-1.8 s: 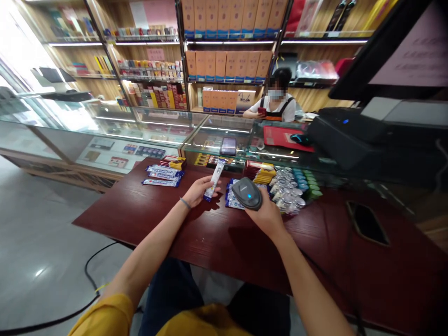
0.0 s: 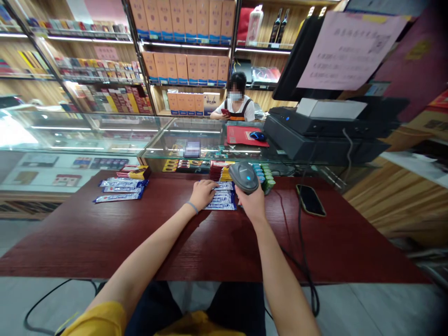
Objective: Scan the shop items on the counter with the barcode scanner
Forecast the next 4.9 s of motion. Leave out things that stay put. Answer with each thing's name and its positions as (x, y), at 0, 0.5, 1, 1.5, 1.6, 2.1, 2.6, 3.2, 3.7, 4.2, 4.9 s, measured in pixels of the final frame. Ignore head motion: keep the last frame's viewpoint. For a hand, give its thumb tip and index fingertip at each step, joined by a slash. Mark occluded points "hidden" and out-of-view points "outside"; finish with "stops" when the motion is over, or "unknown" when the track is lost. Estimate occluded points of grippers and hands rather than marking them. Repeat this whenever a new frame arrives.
gray handheld barcode scanner: (244, 177) (229, 183) (197, 204) (194, 208) (194, 207) (187, 215) (189, 214) (232, 181) (237, 180) (241, 180) (221, 191)
blue and white snack stick packet: (219, 189) (205, 188) hidden hidden hidden hidden hidden hidden hidden hidden hidden
blue and white snack stick packet: (117, 198) (117, 198) (116, 198) (119, 196) (124, 193) (143, 201) (144, 200) (202, 189) (220, 192) (217, 191) hidden
left hand: (214, 191)/(219, 187) (176, 186)/(181, 181) (124, 198)/(126, 190) (125, 197)/(127, 195) (126, 193)/(130, 192) (144, 192)/(149, 198) (144, 193)/(149, 195) (194, 194)/(196, 188) (218, 196)/(222, 193) (204, 191)/(207, 184) (123, 192)/(125, 179)
right hand: (235, 186)/(243, 175) (220, 193)/(227, 184) (196, 214)/(198, 201) (194, 217)/(195, 204) (194, 217)/(195, 203) (192, 224)/(189, 210) (193, 222)/(192, 208) (225, 192)/(231, 180) unknown

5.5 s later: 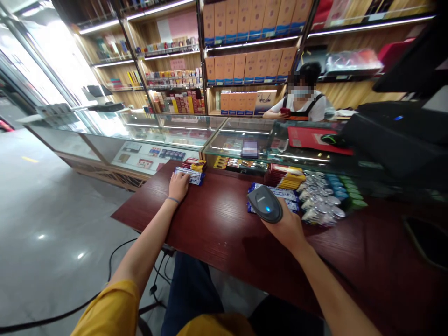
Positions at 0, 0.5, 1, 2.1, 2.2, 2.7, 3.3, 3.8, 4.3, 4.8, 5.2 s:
gray handheld barcode scanner: (265, 204) (265, 205) hidden (328, 191) (326, 191) (311, 193) (260, 208) (260, 210) (256, 211) (254, 214) (258, 208)
blue and white snack stick packet: (187, 175) (228, 180) (230, 186) (280, 208) (280, 207) (276, 206) hidden hidden hidden hidden hidden
blue and white snack stick packet: hidden (187, 180) (187, 180) (187, 180) (187, 180) (187, 180) (186, 181) (193, 179) (217, 187) stops
left hand: (188, 179)/(192, 175) (230, 177)/(230, 177) (232, 182)/(234, 181) (276, 211)/(282, 207) (276, 211)/(282, 207) (262, 199)/(264, 193) (189, 182)/(191, 175) (193, 181)/(194, 182) (218, 186)/(219, 186) stops

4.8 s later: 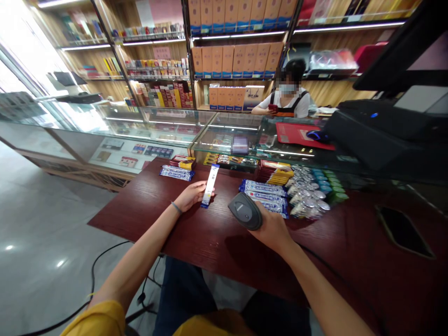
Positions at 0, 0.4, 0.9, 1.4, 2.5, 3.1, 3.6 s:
gray handheld barcode scanner: (245, 212) (250, 206) (300, 188) (313, 187) (271, 197) (257, 204) (252, 206)
blue and white snack stick packet: (210, 185) (209, 184) (240, 182) (270, 194) hidden hidden hidden
blue and white snack stick packet: (176, 175) (176, 175) (176, 175) (176, 175) (176, 177) (183, 180) (203, 185)
left hand: (209, 186)/(212, 184) (207, 187)/(211, 182) (232, 191)/(233, 184) (262, 195)/(268, 194) (179, 178)/(181, 169) (183, 182)/(183, 180) (204, 179)/(206, 183)
right hand: (248, 221)/(247, 206) (251, 217)/(253, 202) (289, 198)/(296, 186) (301, 195)/(312, 183) (264, 206)/(269, 194) (255, 214)/(257, 201) (252, 216)/(253, 200)

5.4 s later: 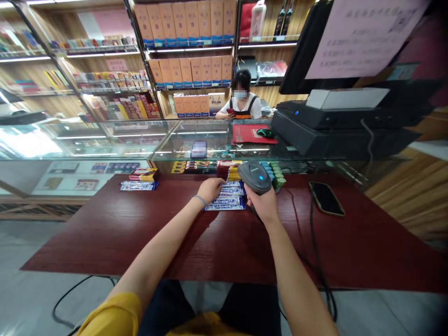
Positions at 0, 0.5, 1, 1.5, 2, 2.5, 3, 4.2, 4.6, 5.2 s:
gray handheld barcode scanner: (255, 176) (234, 188) (215, 199) (208, 207) (208, 207) (210, 205) (205, 208) (252, 177) (238, 185) (217, 197)
blue and white snack stick packet: (139, 185) (139, 185) (139, 185) (138, 188) (140, 188) (137, 182) (163, 194) (227, 188) (224, 188) hidden
left hand: (221, 186)/(226, 183) (214, 184)/(221, 181) (145, 189)/(150, 182) (138, 192)/(142, 182) (139, 192)/(142, 186) (138, 184)/(139, 180) (161, 192)/(166, 192) (222, 190)/(225, 187) (215, 188)/(218, 182) (138, 192)/(143, 184)

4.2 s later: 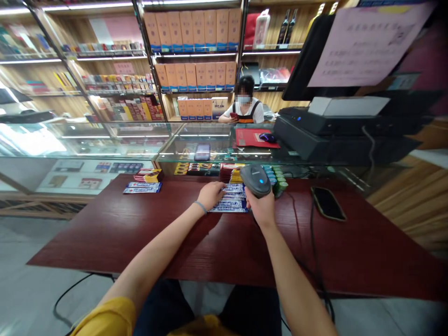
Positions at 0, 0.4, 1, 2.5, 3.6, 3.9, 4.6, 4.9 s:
gray handheld barcode scanner: (255, 180) (241, 188) (221, 199) (207, 213) hidden hidden (253, 183) (244, 185)
blue and white snack stick packet: (141, 191) (141, 191) (140, 191) (165, 194) (229, 197) (231, 196) (230, 197) (226, 197)
left hand: (225, 192)/(228, 189) (218, 190)/(221, 184) (142, 192)/(147, 184) (167, 190)/(169, 192) (223, 201)/(227, 198) (225, 202)/(229, 199) (223, 203)/(227, 199) (213, 201)/(216, 196)

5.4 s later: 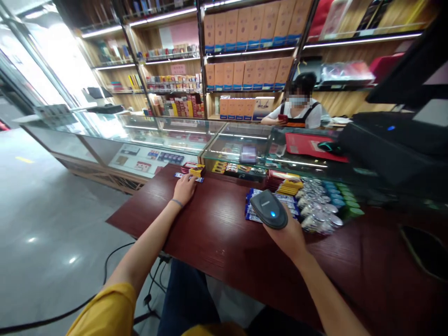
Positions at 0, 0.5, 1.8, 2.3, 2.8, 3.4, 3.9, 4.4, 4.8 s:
gray handheld barcode scanner: (270, 209) (258, 218) (252, 218) (269, 211) (299, 208) (347, 203) (338, 203) (320, 202) (274, 207)
blue and white snack stick packet: (190, 177) (193, 182) (219, 191) (220, 188) (264, 200) (285, 209) (286, 211) (279, 208) hidden
left hand: (195, 185)/(198, 179) (191, 187)/(193, 178) (217, 192)/(219, 192) (217, 191)/(218, 189) (253, 202)/(255, 196) (272, 212)/(279, 203) (274, 214)/(280, 204) (250, 196)/(252, 189) (203, 181)/(205, 176)
right hand: (265, 218)/(270, 207) (257, 227)/(259, 212) (253, 229)/(255, 211) (261, 223)/(266, 210) unknown

